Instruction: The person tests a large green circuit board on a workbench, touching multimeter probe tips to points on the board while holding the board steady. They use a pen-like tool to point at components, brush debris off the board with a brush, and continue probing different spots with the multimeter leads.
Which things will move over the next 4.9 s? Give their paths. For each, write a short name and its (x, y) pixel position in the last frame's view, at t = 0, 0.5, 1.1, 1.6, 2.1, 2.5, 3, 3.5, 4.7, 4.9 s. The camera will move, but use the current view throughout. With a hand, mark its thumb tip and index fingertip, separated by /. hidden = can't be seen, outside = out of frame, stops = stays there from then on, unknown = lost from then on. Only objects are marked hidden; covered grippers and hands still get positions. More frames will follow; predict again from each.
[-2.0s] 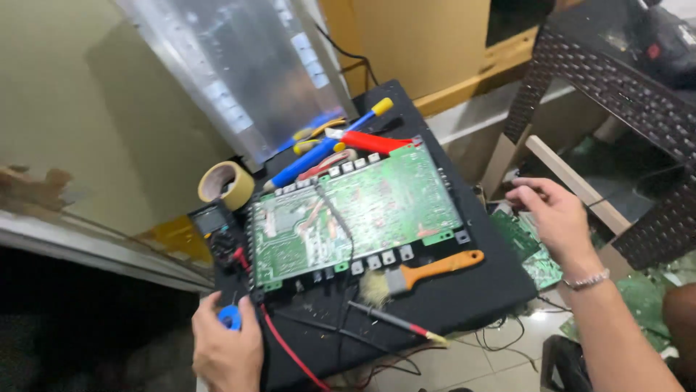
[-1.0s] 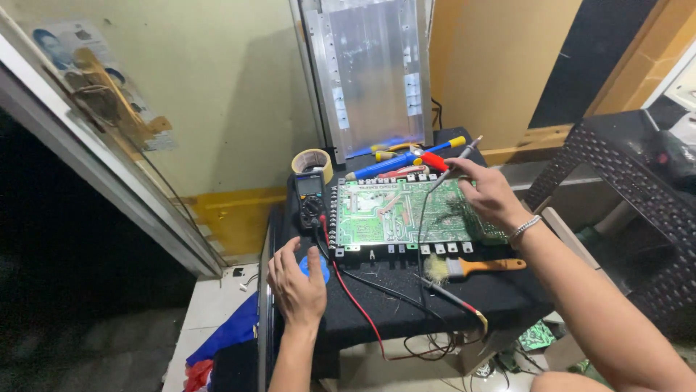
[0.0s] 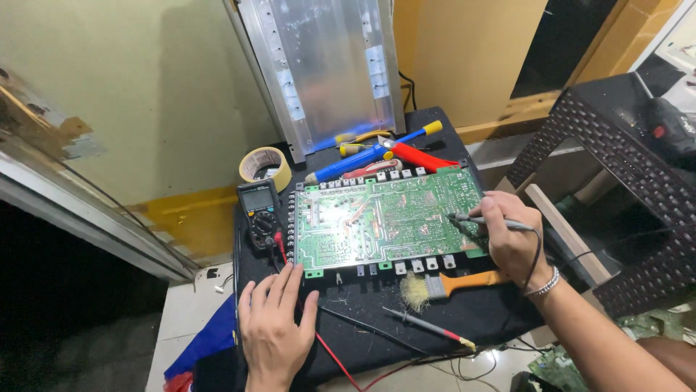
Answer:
grey multimeter probe with black lead: (495, 222) (497, 222) (494, 212) (495, 213) (494, 214) (496, 212) (536, 219) (507, 205) stops
right hand: (488, 201)/(476, 215) (488, 200)/(477, 214) (467, 197)/(473, 205) (469, 196)/(472, 211) (471, 197)/(469, 212) (472, 196)/(474, 210) (518, 185)/(508, 193) (480, 181)/(487, 196) (485, 179)/(478, 199) (488, 180)/(480, 200)

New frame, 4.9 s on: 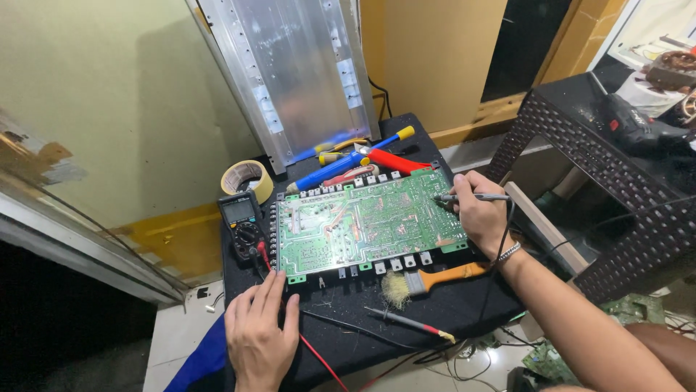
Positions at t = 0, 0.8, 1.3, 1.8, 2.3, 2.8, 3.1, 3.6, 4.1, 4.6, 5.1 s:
grey multimeter probe with black lead: (476, 197) (478, 202) (473, 202) (475, 201) (467, 199) (470, 200) (481, 199) (484, 199) (478, 185) (468, 170) (471, 173)
right hand: (457, 178)/(451, 197) (457, 182)/(454, 199) (451, 183)/(451, 198) (446, 185)/(452, 201) (443, 185)/(449, 198) (449, 182)/(454, 197) (454, 180)/(454, 197) (461, 175)/(465, 196) (453, 167)/(459, 185) (448, 153)/(460, 177) (449, 156)/(460, 181)

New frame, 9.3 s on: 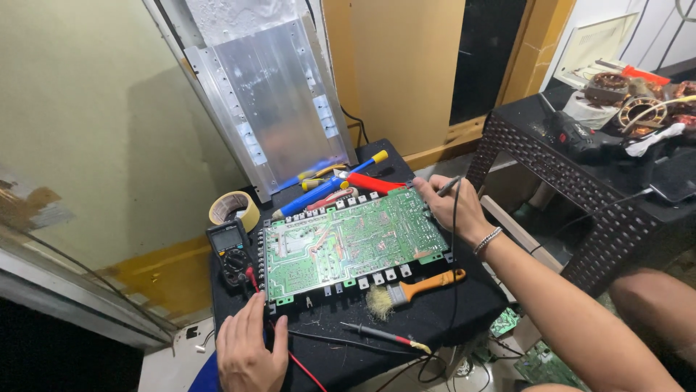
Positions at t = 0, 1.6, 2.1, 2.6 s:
grey multimeter probe with black lead: (445, 189) (410, 185) (422, 188) (413, 192)
right hand: (418, 182)/(432, 202) (390, 191)/(407, 202) (395, 184)/(409, 204) (385, 192)/(404, 209)

